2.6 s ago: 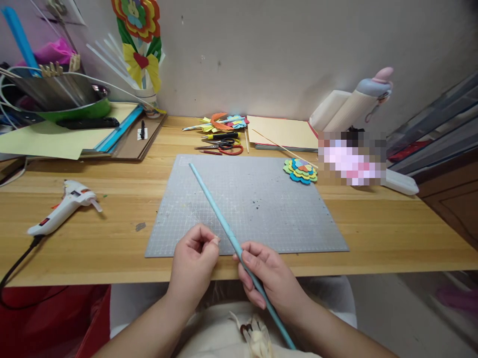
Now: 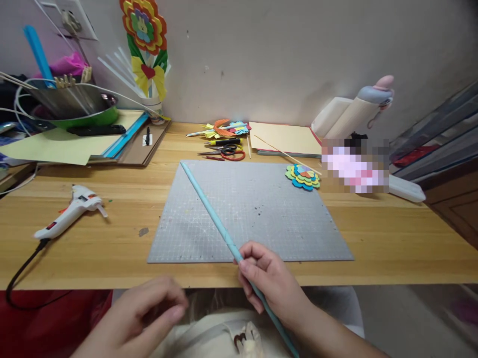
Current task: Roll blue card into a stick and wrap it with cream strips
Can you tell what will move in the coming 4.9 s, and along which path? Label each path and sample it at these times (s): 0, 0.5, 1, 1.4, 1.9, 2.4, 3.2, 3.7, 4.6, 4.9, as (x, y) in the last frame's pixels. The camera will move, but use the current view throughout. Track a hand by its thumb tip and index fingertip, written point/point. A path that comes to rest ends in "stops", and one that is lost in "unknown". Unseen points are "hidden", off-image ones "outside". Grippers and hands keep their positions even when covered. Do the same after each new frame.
rolled light blue card stick: (235, 251) (240, 246) (239, 249) (238, 250) (250, 247) (236, 228) (236, 242) (224, 232) (288, 232) (278, 238)
right hand: (240, 261)/(240, 267) (246, 266)/(244, 271) (249, 261)/(247, 269) (247, 260)/(243, 272) (253, 250)/(252, 260) (252, 239)/(244, 246) (248, 253)/(248, 265) (253, 259)/(246, 270) (310, 226)/(297, 223) (289, 222)/(279, 226)

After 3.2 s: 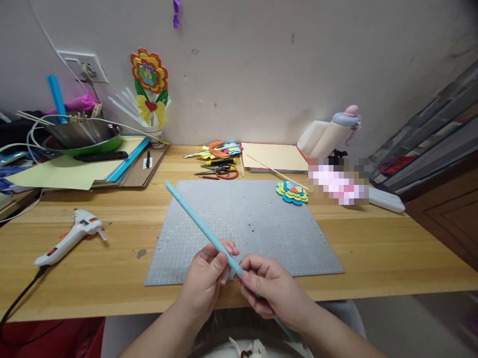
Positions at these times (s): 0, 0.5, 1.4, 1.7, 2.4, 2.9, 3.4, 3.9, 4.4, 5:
rolled light blue card stick: (230, 260) (220, 250) (278, 248) (270, 254) (269, 264) (257, 269) (197, 274) (269, 235) (227, 282) (231, 283)
left hand: (228, 250)/(233, 256) (205, 229)/(208, 233) (210, 261)/(201, 277) (234, 302)/(225, 321) (221, 324)/(207, 337) (195, 319)/(195, 335) (134, 258)/(132, 257) (161, 260)/(163, 258) (196, 249)/(203, 240) (202, 252)/(209, 252)
right hand: (240, 270)/(243, 282) (248, 277)/(242, 288) (296, 241)/(286, 239) (279, 239)/(271, 242) (303, 225)/(291, 228) (309, 226)/(302, 229) (279, 291)/(274, 289) (279, 262)/(276, 282) (270, 314)/(272, 345) (268, 315)/(269, 339)

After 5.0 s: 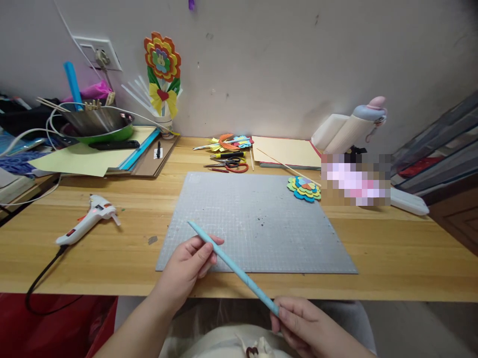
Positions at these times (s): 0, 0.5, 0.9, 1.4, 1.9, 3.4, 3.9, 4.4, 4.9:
rolled light blue card stick: (240, 273) (237, 274) (238, 277) (217, 255) (126, 232) (179, 283) (174, 281) (164, 259) (164, 271)
black-handled scissors: (230, 162) (230, 162) (230, 162) (230, 162) (230, 162) (282, 246) (291, 238) (268, 276) (266, 270)
left hand: (213, 241)/(218, 242) (214, 239)/(217, 246) (200, 231)/(210, 237) (167, 203)/(180, 207) (179, 178)/(185, 195) (250, 258)/(243, 269) (240, 259)/(236, 263) (224, 245)/(228, 237) (219, 253)/(229, 248)
right hand: (277, 307)/(276, 330) (273, 309)/(269, 326) (279, 314)/(276, 331) (270, 302)/(262, 312) (244, 227)/(236, 226) (266, 255)/(269, 244) (275, 240)/(281, 236) (262, 277)/(255, 290) (259, 263)/(256, 283)

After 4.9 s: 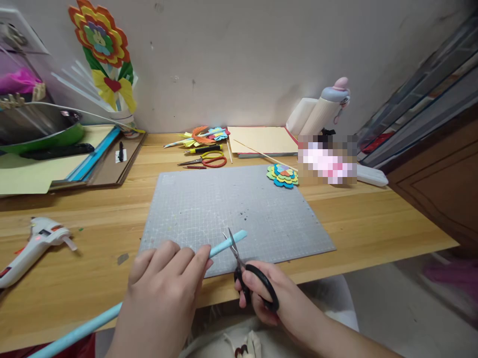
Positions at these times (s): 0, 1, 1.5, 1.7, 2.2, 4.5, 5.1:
rolled light blue card stick: (127, 304) (103, 284) (204, 225) (223, 214) (256, 198) (231, 281) (180, 250)
black-handled scissors: (248, 274) (271, 209) (269, 206) stops
small light blue card offcut: hidden (223, 226) (223, 226) (223, 226) (200, 222) (114, 202) (114, 202)
left hand: (198, 264)/(209, 256) (192, 270)/(209, 266) (239, 275)/(246, 264) (224, 231)/(227, 221) (193, 220)/(191, 225) unknown
right hand: (240, 268)/(241, 288) (276, 218)/(278, 215) (240, 274)/(228, 256) (255, 254)/(243, 250) (280, 243)/(268, 227) (270, 238)/(254, 241) (262, 160)/(260, 154)

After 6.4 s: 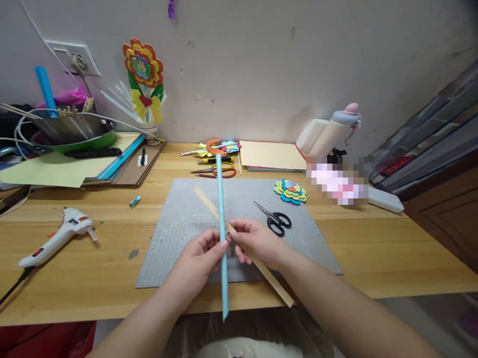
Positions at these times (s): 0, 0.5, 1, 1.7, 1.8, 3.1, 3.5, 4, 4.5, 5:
rolled light blue card stick: (223, 232) (234, 243) (241, 254) (235, 225) stops
black-handled scissors: (275, 219) (275, 219) (275, 219) (275, 219) (275, 219) (275, 219) (273, 218) (269, 232) (250, 251) (249, 248)
cream paper strip: (239, 242) (240, 246) (226, 242) (219, 247) (228, 249) (226, 242) (222, 238) (219, 248) stops
left hand: (233, 240)/(233, 243) (243, 250)/(239, 256) (220, 228)/(216, 235) (196, 210)/(196, 213) (210, 209)/(210, 212) (229, 232)/(221, 255) (228, 227)/(220, 246) (225, 227)/(212, 244) (225, 232)/(215, 251) (223, 230)/(217, 256)
right hand: (226, 232)/(225, 232) (231, 232)/(228, 246) (228, 240)/(224, 243) (231, 237)/(232, 247) (228, 251)/(235, 265) (241, 248)/(243, 254) (279, 224)/(282, 222) (263, 239)/(262, 234) (263, 261)/(254, 243) (265, 256)/(258, 240)

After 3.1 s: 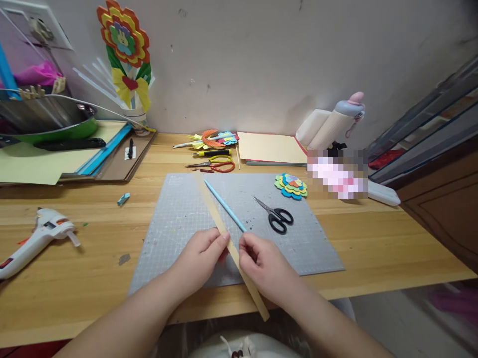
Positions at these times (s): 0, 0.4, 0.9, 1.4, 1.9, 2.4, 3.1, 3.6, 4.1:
black-handled scissors: (276, 216) (275, 215) (273, 231) (254, 253) (253, 250) (255, 247) (252, 247) (250, 246) (263, 238)
cream paper strip: (232, 249) (230, 246) (228, 258) (230, 262) (230, 262) (229, 264) (227, 265) (225, 265) (230, 244)
left hand: (231, 234)/(223, 259) (231, 229)/(222, 250) (227, 229)/(213, 249) (228, 236)/(217, 257) (226, 233)/(220, 262) (221, 236)/(220, 259) (222, 239)/(223, 258) (222, 237)/(219, 257) (226, 233)/(226, 258)
right hand: (244, 249)/(247, 257) (281, 221)/(284, 219) (268, 240)/(266, 233) (268, 264)/(259, 245) (271, 258)/(262, 241) (269, 256)/(263, 242) (267, 253)/(258, 241) (262, 252)/(256, 241) (249, 249)/(256, 243)

